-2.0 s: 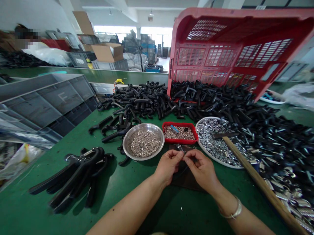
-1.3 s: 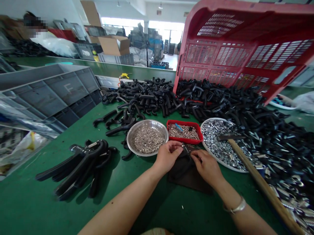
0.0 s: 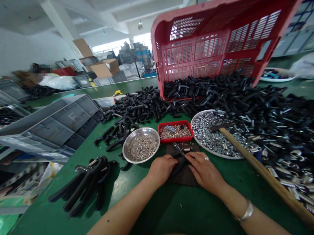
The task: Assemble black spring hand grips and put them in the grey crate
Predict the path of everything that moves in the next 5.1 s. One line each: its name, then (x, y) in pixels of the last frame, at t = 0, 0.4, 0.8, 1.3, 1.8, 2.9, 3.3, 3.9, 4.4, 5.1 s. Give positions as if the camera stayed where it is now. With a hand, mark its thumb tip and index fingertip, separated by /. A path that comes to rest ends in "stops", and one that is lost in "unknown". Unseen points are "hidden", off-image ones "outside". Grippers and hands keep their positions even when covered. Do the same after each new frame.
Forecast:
black spring hand grip: (180, 161) (179, 161) (182, 161) (181, 161) (181, 161) (184, 160) (184, 158) (184, 157) (184, 155) (178, 159)
wooden-handled hammer: (253, 161) (253, 161) (253, 161) (253, 161) (253, 161) (253, 161) (248, 156) (227, 174) (243, 161) (210, 174)
left hand: (175, 165)/(179, 164) (175, 162)/(177, 162) (177, 162)/(179, 162) (179, 152)/(181, 152) (181, 150)/(183, 150) (180, 154)/(184, 149) (188, 167)/(186, 154) (181, 168)/(185, 153) (181, 169)/(184, 153) (177, 168)/(173, 150)
right hand: (191, 165)/(184, 156) (192, 165)/(184, 156) (193, 164)/(186, 155) (193, 164)/(186, 155) (193, 164)/(186, 156) (217, 156)/(212, 146) (250, 162)/(249, 157) (249, 201)/(239, 175) (257, 194)/(251, 168) (238, 200)/(224, 175)

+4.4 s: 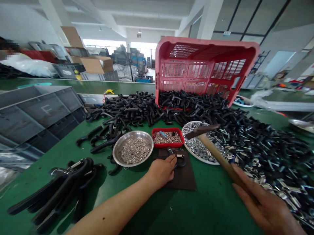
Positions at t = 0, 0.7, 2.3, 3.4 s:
black spring hand grip: (177, 161) (170, 164) (39, 185) hidden
wooden-handled hammer: (225, 164) (200, 176) (209, 152) hidden
bunch of black spring hand grips: (63, 189) (63, 189) (63, 189) outside
left hand: (173, 173)/(176, 159) (169, 173)/(167, 155) (41, 175)/(39, 183) outside
right hand: (234, 191)/(230, 169) (221, 198)/(212, 176) unknown

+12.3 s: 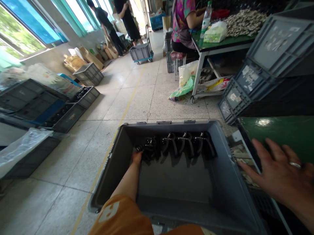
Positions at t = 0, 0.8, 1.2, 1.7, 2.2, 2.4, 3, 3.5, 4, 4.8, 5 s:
bunch of black spring hand grips: (147, 149) (152, 149) (153, 148) (154, 146) stops
left hand: (141, 147)/(140, 147) (149, 149)/(143, 146) (151, 152)/(144, 141) (152, 148)/(143, 137) (155, 146)/(145, 135) (155, 145)/(145, 137) (153, 146)/(146, 135) (149, 151)/(143, 141) (152, 149)/(150, 149) (153, 151)/(151, 149) (155, 151)/(152, 149)

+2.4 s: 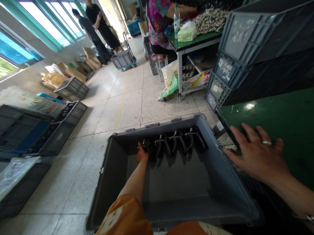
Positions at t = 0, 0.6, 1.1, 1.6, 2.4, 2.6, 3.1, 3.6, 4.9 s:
left hand: (149, 149)/(138, 143) (147, 150)/(139, 141) (143, 157)/(136, 148) (147, 154)/(145, 154) (148, 156)/(146, 154) (150, 155)/(147, 154) (153, 161)/(147, 157) (146, 159)/(143, 157) (147, 155)/(143, 155)

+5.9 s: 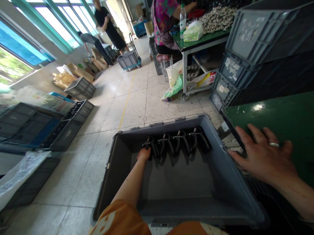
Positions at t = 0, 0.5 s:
left hand: (149, 148)/(147, 147) (154, 153)/(155, 151)

